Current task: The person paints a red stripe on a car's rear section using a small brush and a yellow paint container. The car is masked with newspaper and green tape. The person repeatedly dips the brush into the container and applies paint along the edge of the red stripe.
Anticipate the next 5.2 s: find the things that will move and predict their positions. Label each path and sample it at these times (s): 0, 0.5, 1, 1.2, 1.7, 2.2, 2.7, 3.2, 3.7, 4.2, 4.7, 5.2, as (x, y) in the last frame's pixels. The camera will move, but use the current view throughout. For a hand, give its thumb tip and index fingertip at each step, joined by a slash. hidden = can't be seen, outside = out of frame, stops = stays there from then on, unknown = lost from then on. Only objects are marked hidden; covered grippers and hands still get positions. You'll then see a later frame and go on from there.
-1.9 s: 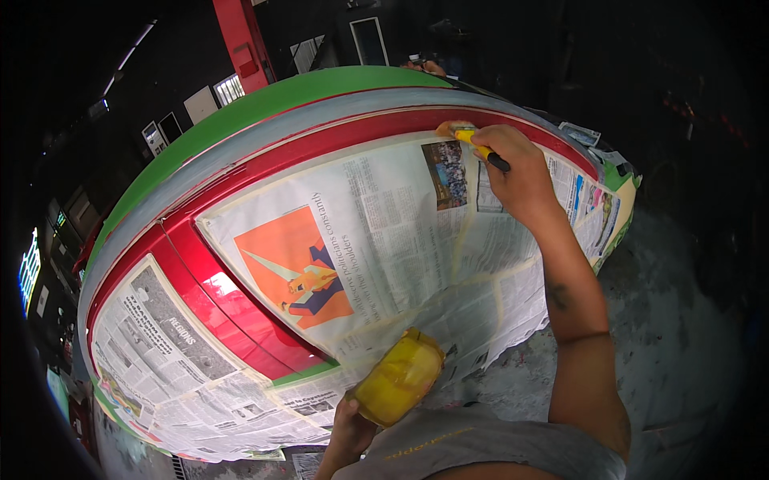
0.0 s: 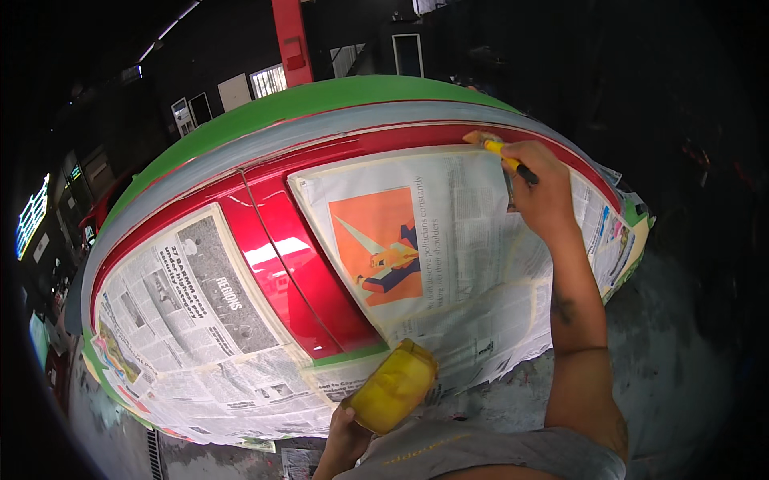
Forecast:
yellow-handled paintbrush: (499, 150) (495, 162) (444, 157) (404, 174) (448, 291) (396, 378) (424, 344) (452, 276) (348, 178) (378, 163) (444, 152) (398, 160)
yellow plastic paint container: (393, 388) (386, 388) (387, 386) (382, 388) (360, 386) (380, 375) (379, 375) (380, 372) (359, 385) (351, 384) (361, 382) (371, 381)
left hand: (350, 408)/(373, 385) (344, 408)/(366, 384) (342, 406)/(366, 381) (339, 410)/(364, 385) (316, 408)/(331, 389) (339, 392)/(348, 375) (338, 388)/(350, 375) (331, 389)/(350, 377) (312, 403)/(335, 389) (305, 400)/(334, 381) (316, 400)/(345, 377) (325, 400)/(352, 376)
right hand: (508, 159)/(506, 144) (508, 189)/(502, 170) (451, 189)/(444, 175) (426, 197)/(416, 182) (457, 306)/(465, 291) (425, 390)/(406, 383) (445, 346)/(444, 334) (476, 289)/(474, 276) (371, 211)/(348, 190) (394, 194)/(379, 170) (456, 181)/(445, 159) (423, 192)/(409, 169)

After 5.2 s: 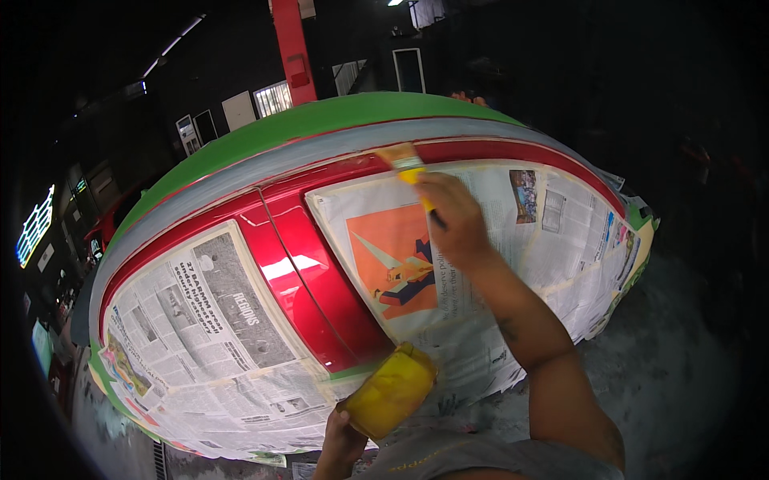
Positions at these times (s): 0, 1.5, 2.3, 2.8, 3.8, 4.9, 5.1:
yellow-handled paintbrush: (412, 176) (390, 187) (362, 184) (360, 195) (306, 199) (326, 199) (322, 196)
yellow plastic paint container: (388, 392) (374, 397) (377, 396) (372, 397) stops
left hand: (343, 412)/(368, 388) (331, 416)/(357, 396) (334, 416)/(361, 397) (329, 417)/(355, 399) (328, 418)/(354, 402) stops
right hand: (436, 207)/(423, 186) (407, 221)/(394, 197) (380, 200)/(365, 186) (387, 225)/(367, 209) (334, 215)/(312, 205) (349, 223)/(324, 208) (350, 222)/(325, 205)

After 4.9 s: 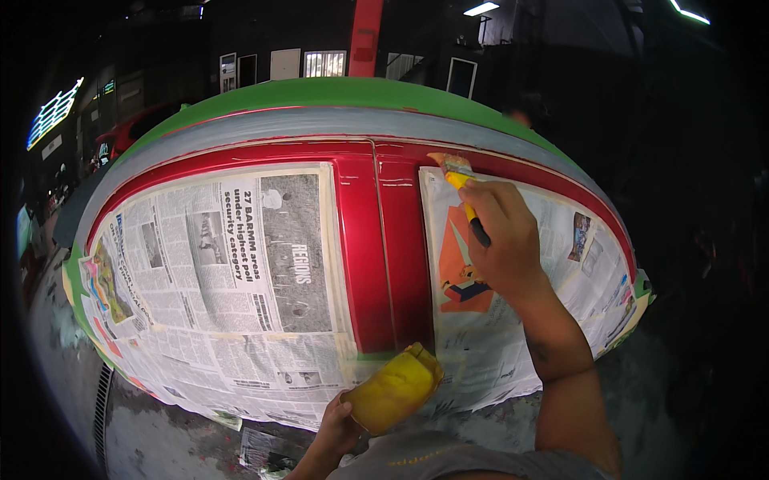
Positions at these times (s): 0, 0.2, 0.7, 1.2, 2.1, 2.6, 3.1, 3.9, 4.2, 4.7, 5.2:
yellow-handled paintbrush: (458, 181) (448, 177) (442, 173) (398, 162) (443, 402) (449, 445) (476, 430) (454, 274) (405, 183) (403, 186) (403, 179)
yellow plastic paint container: (392, 390) (393, 390) (389, 389) (384, 389) (373, 400) (411, 437) (409, 446) (315, 401) (312, 396) (328, 395) (326, 391)
left hand: (347, 403)/(366, 390) (347, 403)/(365, 391) (344, 402)/(367, 386) (336, 402)/(359, 388) (329, 408)/(343, 396) (370, 446)/(374, 427) (368, 451)/(374, 437) (263, 389)/(294, 386) (260, 392)/(293, 385) (278, 394)/(307, 386) (275, 391)/(303, 383)
right hand: (466, 211)/(459, 189) (462, 210)/(454, 187) (452, 212)/(443, 192) (413, 192)/(403, 176) (452, 421)/(463, 407) (462, 455)/(463, 447) (494, 428)/(498, 421) (448, 309)/(463, 291) (416, 219)/(407, 197) stops

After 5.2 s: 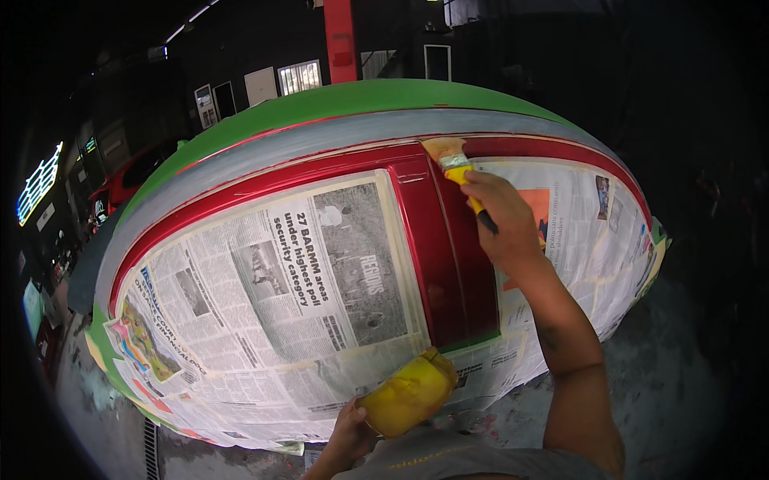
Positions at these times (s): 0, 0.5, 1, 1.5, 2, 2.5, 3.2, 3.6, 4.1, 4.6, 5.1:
yellow-handled paintbrush: (459, 174) (474, 189) (467, 192) (484, 236) (504, 180) (495, 221) (478, 293) (494, 307) (500, 347) (494, 349) (498, 300)
right hand: (478, 209)/(470, 190) (495, 218)/(487, 199) (491, 225)/(479, 204) (510, 253)/(497, 235) (513, 198)/(515, 187) (511, 263)/(506, 244) (496, 302)/(486, 288) (509, 331)/(500, 319) (517, 360)/(505, 350) (505, 368)/(498, 357) (512, 331)/(510, 320)

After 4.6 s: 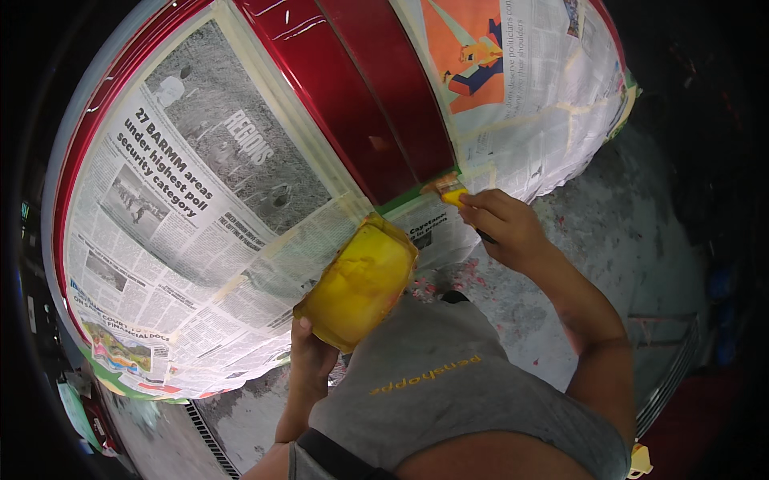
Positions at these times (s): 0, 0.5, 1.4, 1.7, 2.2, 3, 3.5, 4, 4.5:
yellow-handled paintbrush: (457, 197) (446, 127) (503, 226) (482, 176) (471, 173) (492, 200) (455, 153) (466, 166) (472, 168)
yellow plastic paint container: (358, 283) (368, 275) (420, 269) (406, 271) (392, 280) (384, 287) (382, 292) (379, 290) (375, 287)
left hand: (302, 317)/(323, 281) (310, 305)/(330, 270) (368, 280)/(381, 262) (354, 286)/(370, 265) (339, 302)/(354, 280) (329, 312)/(348, 287) (324, 315)/(343, 288) (321, 314)/(340, 290) (319, 313)/(338, 291)
right hand: (476, 220)/(463, 207) (477, 172)/(470, 156) (529, 231)/(527, 220) (501, 191)/(504, 176) (488, 193)/(483, 178) (499, 209)/(505, 199) (461, 161)/(467, 148) (472, 179)/(485, 167) (476, 174)/(484, 158)

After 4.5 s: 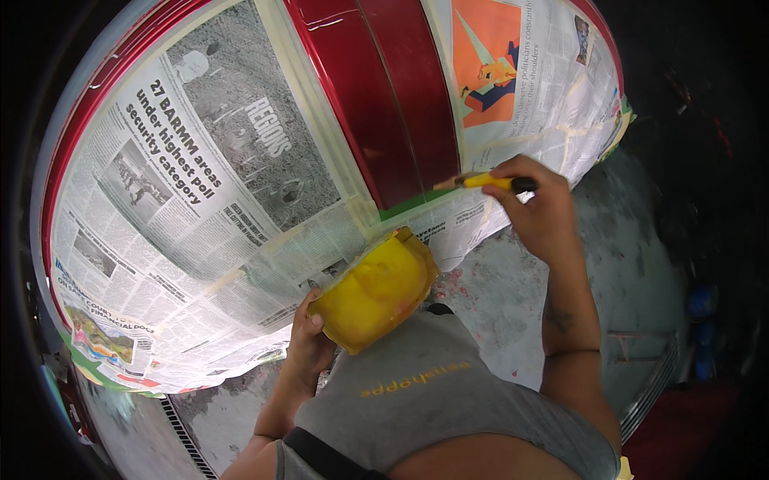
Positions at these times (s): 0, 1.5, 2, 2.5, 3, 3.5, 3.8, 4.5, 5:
yellow-handled paintbrush: (479, 181) (499, 129) (444, 274) (481, 259) (477, 194) (472, 201) (473, 176) (462, 81) (510, 172)
yellow plastic paint container: (374, 290) (371, 279) (394, 276) (401, 272) (384, 279) (377, 285) (381, 283) (378, 284) (367, 281)
left hand: (318, 313)/(334, 293) (317, 305)/(333, 269) (353, 300)/(358, 275) (354, 289)/(368, 268) (332, 296)/(356, 273) (325, 306)/(342, 285) (327, 304)/(346, 282) (325, 307)/(350, 281) (318, 310)/(336, 272)
right hand: (483, 187)/(492, 173) (508, 149)/(517, 135) (447, 281)/(445, 263) (494, 277)/(511, 261) (476, 202)/(489, 190) (476, 206)/(489, 198) (479, 186)/(496, 177) (471, 91)/(492, 85) (523, 172)/(532, 177)

